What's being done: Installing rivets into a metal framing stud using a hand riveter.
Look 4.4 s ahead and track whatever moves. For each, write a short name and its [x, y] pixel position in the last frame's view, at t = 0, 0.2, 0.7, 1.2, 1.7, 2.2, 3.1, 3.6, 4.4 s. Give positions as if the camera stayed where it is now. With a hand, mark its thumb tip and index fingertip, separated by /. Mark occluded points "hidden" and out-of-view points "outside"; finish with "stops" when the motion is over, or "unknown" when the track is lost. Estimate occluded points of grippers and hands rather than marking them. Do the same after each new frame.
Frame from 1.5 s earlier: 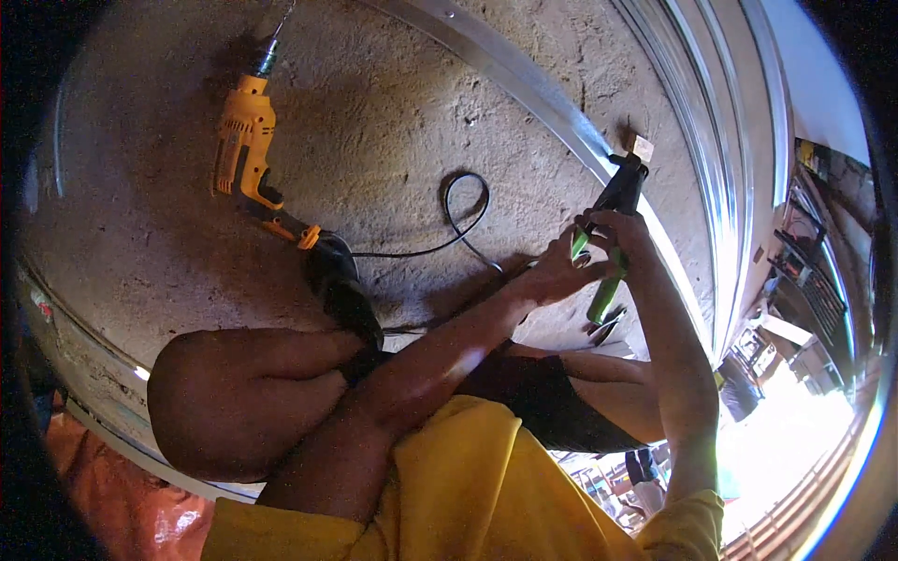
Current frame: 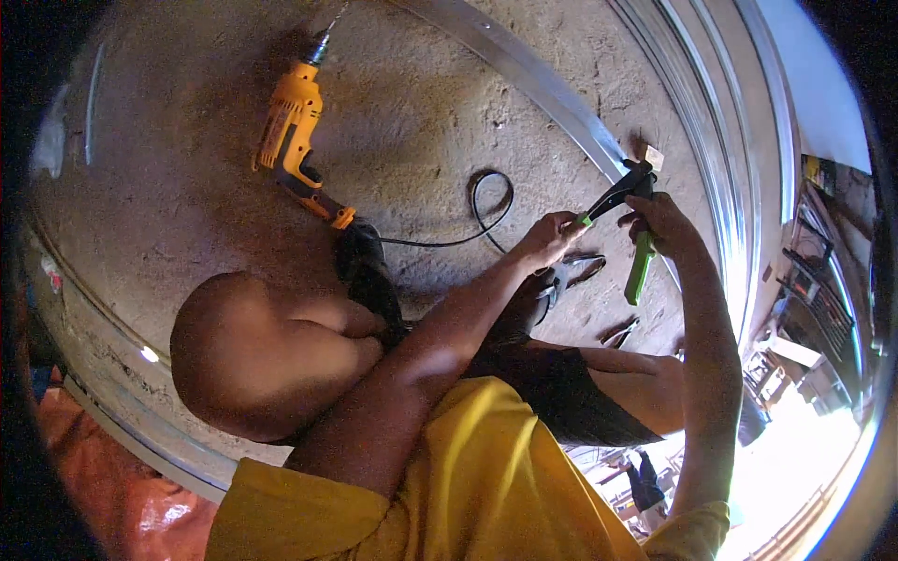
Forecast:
black hand riveter with green handles: [629, 191] [620, 196] [620, 198] [622, 190] [638, 194] [403, 122] outside outside outside
long silver metal framing stud: [600, 146] [600, 146] [600, 146] [600, 146] [600, 146] [605, 186] [586, 182] [577, 181] [591, 173]
left hand: [586, 227]/[582, 235] [584, 236]/[577, 233] [596, 298]/[567, 226] [598, 262]/[575, 225] [593, 246]/[578, 221] [435, 188]/[428, 196] [496, 12]/[480, 4] [515, 97]/[539, 60] [737, 405]/[747, 384]
right hand: [624, 196]/[622, 200] [610, 199]/[609, 204] [601, 200]/[602, 203] [597, 181]/[602, 194] [664, 206]/[632, 197] [610, 204]/[619, 193] [596, 171]/[598, 159] [589, 188]/[598, 175] [604, 183]/[612, 173]

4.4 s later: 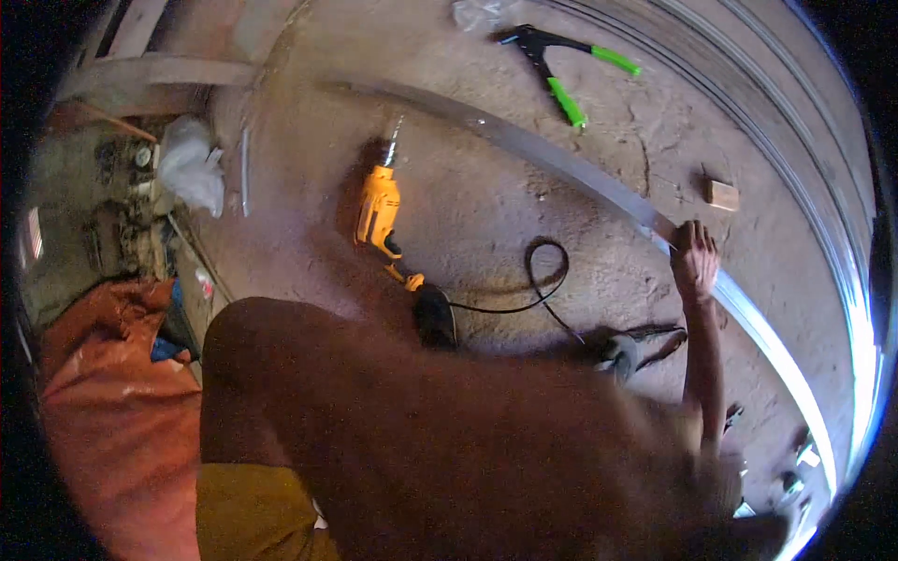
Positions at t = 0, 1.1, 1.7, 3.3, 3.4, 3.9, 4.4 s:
long silver metal framing stud: [659, 230] [832, 368] stops
left hand: [611, 534]/[677, 508] [381, 316]/[409, 278] [292, 292]/[287, 258] unknown
right hand: [677, 239]/[684, 225] [742, 486]/[724, 432] outside unknown

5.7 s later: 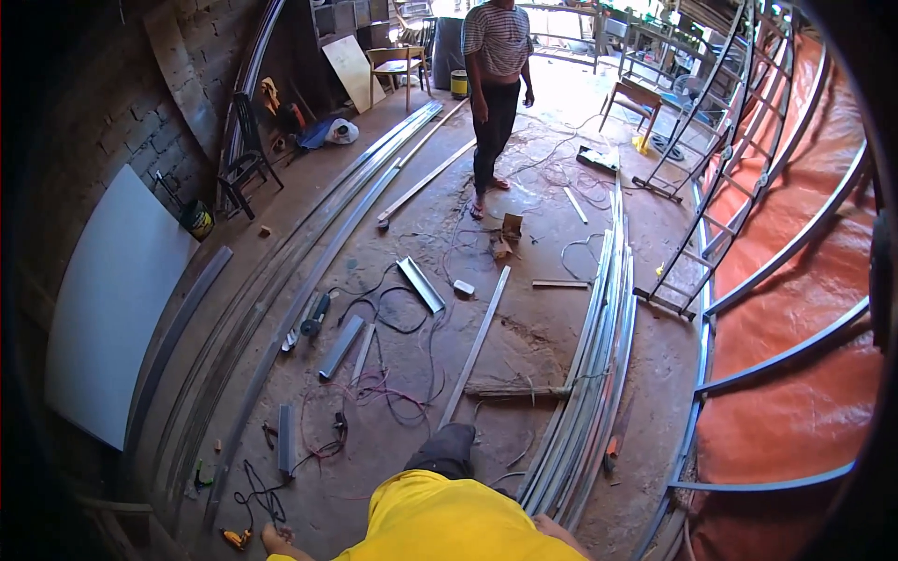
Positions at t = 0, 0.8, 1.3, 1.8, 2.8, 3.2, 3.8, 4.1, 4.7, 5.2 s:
left hand: [270, 523]/[276, 526] [409, 413]/[409, 407] [479, 332]/[472, 327] [503, 287]/[499, 286] [505, 254]/[504, 255] [502, 262]/[494, 262] [508, 245]/[508, 249] [564, 259]/[565, 263] [565, 302]/[558, 305] [595, 398]/[586, 405]
right hand: [523, 523]/[524, 526] [580, 434]/[580, 437] [631, 330]/[628, 330] [620, 310]/[618, 312] [558, 250]/[552, 250] [559, 246]/[552, 247] [563, 262]/[556, 261] [576, 243]/[562, 237] [554, 264]/[551, 265] [490, 273]/[486, 277]

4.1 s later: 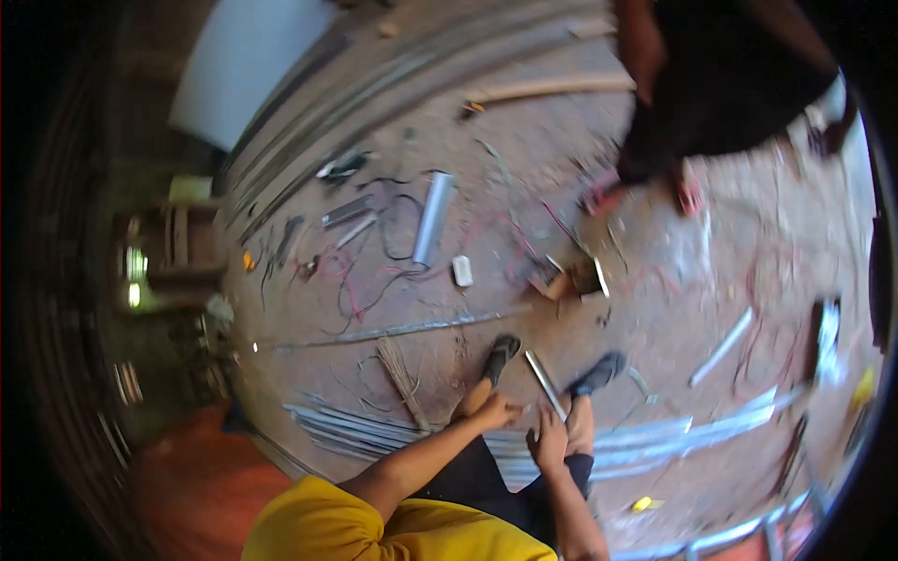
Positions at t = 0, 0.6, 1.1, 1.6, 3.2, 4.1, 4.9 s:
left hand: [521, 412]/[518, 412] [406, 437]/[406, 428] [382, 467]/[384, 458] [349, 461]/[354, 453] [238, 307]/[240, 308] [233, 280]/[235, 276] [217, 276]/[221, 271]
right hand: [533, 432]/[540, 405] [463, 411]/[469, 404] [478, 304]/[474, 300] [360, 332]/[356, 329] [222, 276]/[223, 274] [232, 308]/[235, 303] [218, 270]/[221, 269]

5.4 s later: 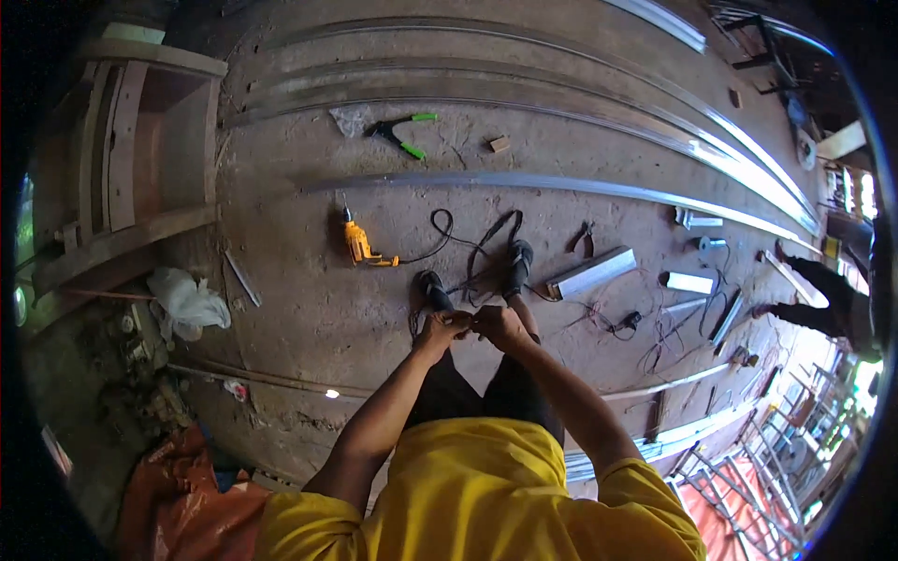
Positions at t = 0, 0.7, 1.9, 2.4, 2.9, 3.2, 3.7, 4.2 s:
long silver metal framing stud: [547, 181] [498, 178] stops
small silver blind rivet: [462, 323] [444, 174] [468, 175] [471, 175] [470, 175] [470, 175] [469, 175] hidden
left hand: [468, 318]/[470, 315] [445, 178]/[445, 176] [461, 177]/[461, 177] [461, 179]/[463, 177] [464, 180]/[462, 180] [468, 180]/[466, 180] [464, 177]/[462, 177] [461, 175]/[460, 170]
right hand: [473, 324]/[476, 321] [487, 184]/[485, 168] [476, 184]/[475, 173] stops

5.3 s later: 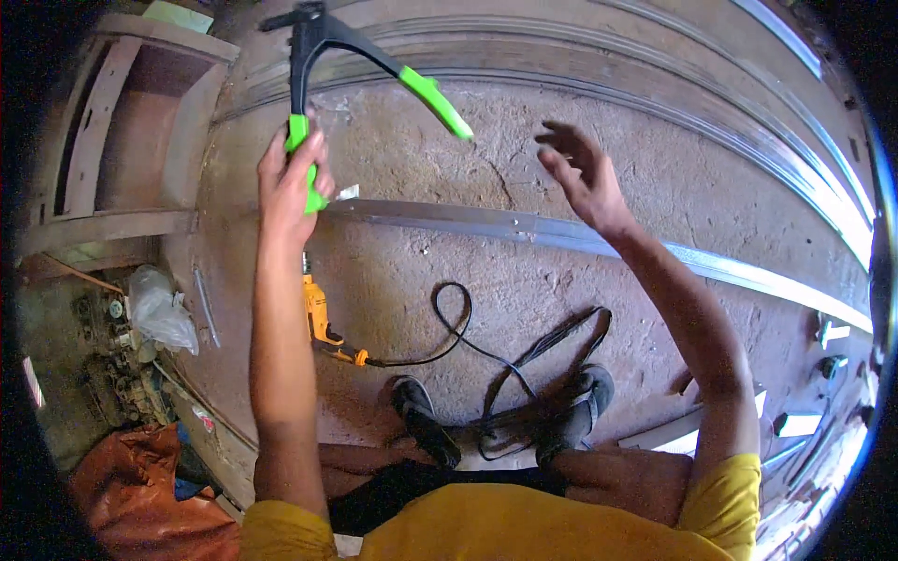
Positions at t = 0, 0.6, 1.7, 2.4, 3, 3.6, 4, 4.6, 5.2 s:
black hand riveter with green handles: [317, 56] [484, 280] [461, 240] [600, 192] [469, 221] [476, 236] [486, 243] [479, 259] [489, 277]
left hand: [319, 141]/[320, 126] [484, 388]/[455, 324] [454, 277]/[473, 279] [567, 262]/[592, 273] [398, 265]/[404, 228] [406, 268]/[413, 240] [421, 274]/[432, 245] [449, 299]/[457, 257] [490, 357]/[482, 307]
right hand: [535, 162]/[541, 132] [456, 286]/[480, 266] [492, 287]/[514, 269] [638, 261]/[645, 260] [510, 244]/[516, 222] [506, 231]/[505, 225] [506, 233]/[505, 226] [463, 264]/[431, 272] [480, 272]/[477, 281]

